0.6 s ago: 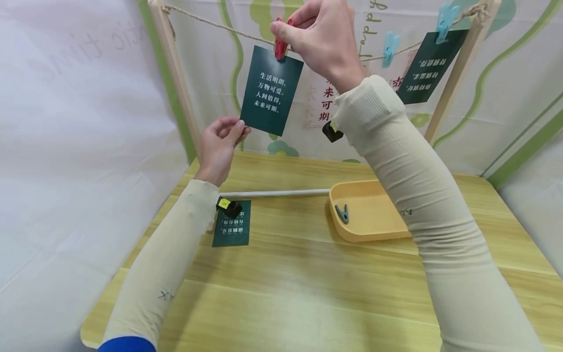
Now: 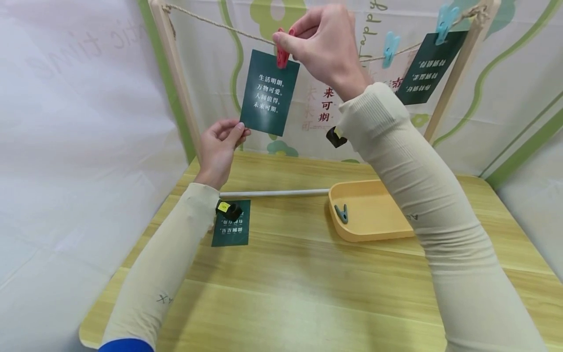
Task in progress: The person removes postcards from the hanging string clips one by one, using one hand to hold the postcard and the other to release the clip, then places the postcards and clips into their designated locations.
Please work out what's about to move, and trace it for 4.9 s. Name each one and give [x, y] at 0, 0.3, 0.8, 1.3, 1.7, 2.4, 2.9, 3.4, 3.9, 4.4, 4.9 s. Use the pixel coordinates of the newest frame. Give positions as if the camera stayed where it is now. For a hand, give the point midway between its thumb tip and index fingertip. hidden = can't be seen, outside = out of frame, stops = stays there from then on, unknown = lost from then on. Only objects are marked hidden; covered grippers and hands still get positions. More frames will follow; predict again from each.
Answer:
dark green postcard with white text: [270, 93] [268, 96] [267, 101] [265, 103] [263, 105] [263, 112] [263, 114] [264, 118] [264, 123] [265, 129] [267, 133]
red clothespin: [283, 52] [286, 59] [292, 69] [297, 79] [299, 89] [301, 103] [310, 115] [314, 125] [321, 138] [331, 150] [334, 159]
left hand: [242, 121] [241, 125] [241, 129] [241, 131] [240, 133] [242, 140] [242, 142] [243, 146] [246, 151] [247, 157] [248, 161]
right hand: [282, 32] [285, 42] [290, 53] [295, 66] [297, 77] [300, 94] [308, 108] [313, 119] [319, 133] [329, 147] [332, 156]

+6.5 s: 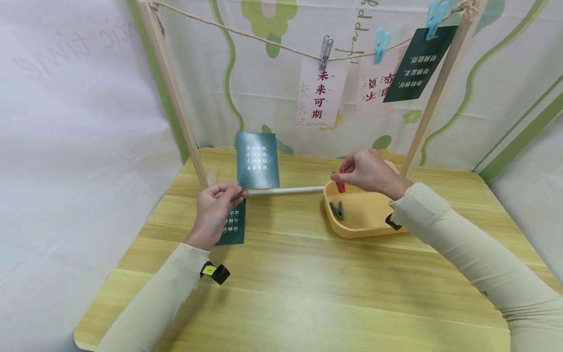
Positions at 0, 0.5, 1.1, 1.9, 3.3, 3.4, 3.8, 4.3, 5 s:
dark green postcard with white text: [258, 160] [259, 169] [263, 182] [263, 205] [266, 219] [266, 220] stops
red clothespin: [340, 182] [344, 191] [348, 200] [352, 205] stops
left hand: [239, 188] [239, 196] [242, 206] [244, 228] [249, 241] [248, 243] [244, 247] [241, 252] [242, 252]
right hand: [338, 181] [343, 190] [347, 201] stops

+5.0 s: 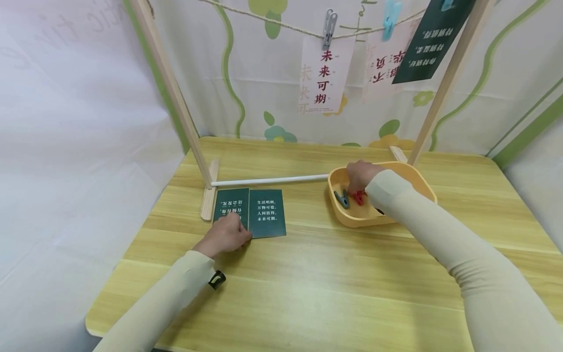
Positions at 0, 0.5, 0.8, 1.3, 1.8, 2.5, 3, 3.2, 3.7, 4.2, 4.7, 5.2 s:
left hand: [245, 243] [248, 241] [248, 240] [251, 236] [254, 226] [259, 209] [266, 190] [267, 187] [267, 176] [268, 164] [271, 155] [275, 145]
right hand: [356, 190] [355, 189] [355, 190] [359, 192] [360, 190] [358, 183] [359, 181] [356, 176] [355, 165] [356, 152] [356, 141] [357, 130]

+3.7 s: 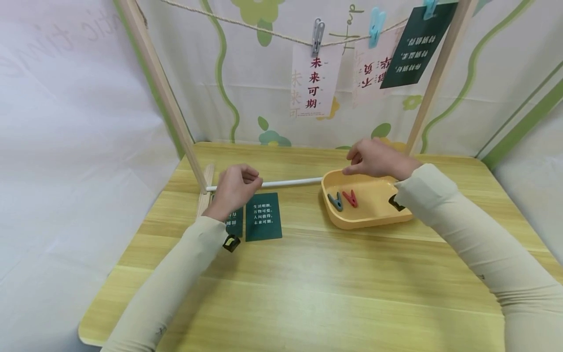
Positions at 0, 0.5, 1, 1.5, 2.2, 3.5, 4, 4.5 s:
left hand: [260, 179] [262, 167] [264, 158] [268, 149] [274, 139] [291, 117] stops
right hand: [347, 167] [347, 155] [347, 144] [347, 134] [341, 121] [339, 87] [336, 77] [336, 58]

